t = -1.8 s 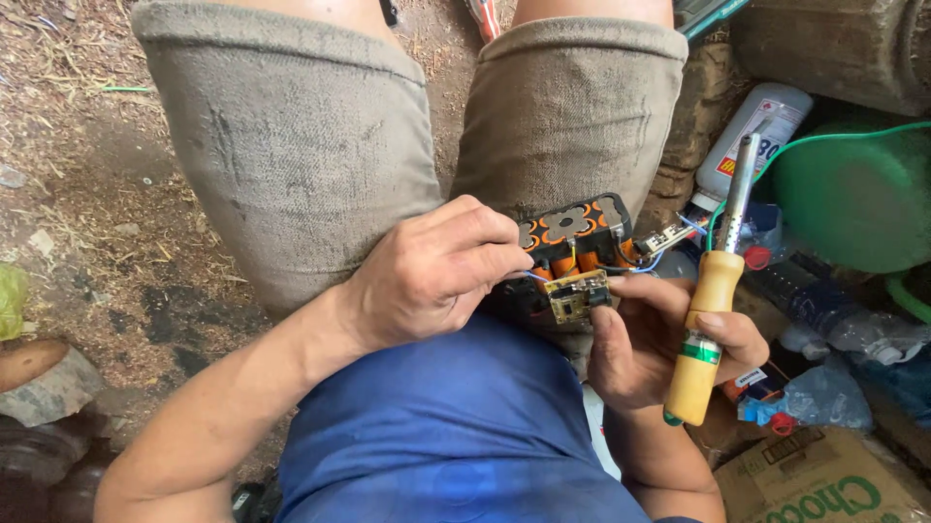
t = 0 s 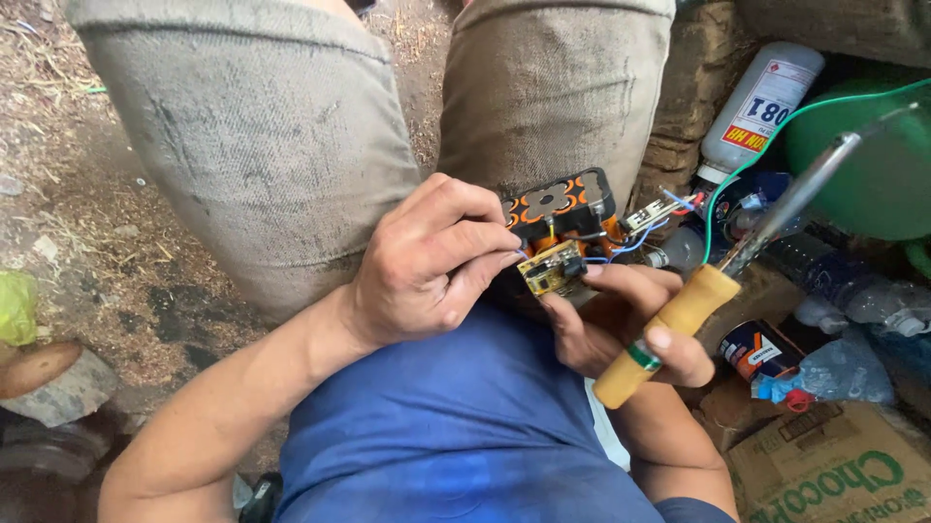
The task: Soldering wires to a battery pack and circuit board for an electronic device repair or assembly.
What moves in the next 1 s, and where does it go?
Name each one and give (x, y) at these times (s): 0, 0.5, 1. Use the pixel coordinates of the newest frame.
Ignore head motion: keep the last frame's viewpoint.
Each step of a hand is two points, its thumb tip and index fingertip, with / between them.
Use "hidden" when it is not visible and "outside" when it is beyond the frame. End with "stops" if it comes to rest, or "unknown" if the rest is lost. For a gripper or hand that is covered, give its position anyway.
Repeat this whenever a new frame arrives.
black and orange battery pack with wired circuit board: (559, 232) (572, 238) (604, 214)
left hand: (513, 255)/(509, 239) (554, 240)/(549, 224) (655, 280)/(629, 241)

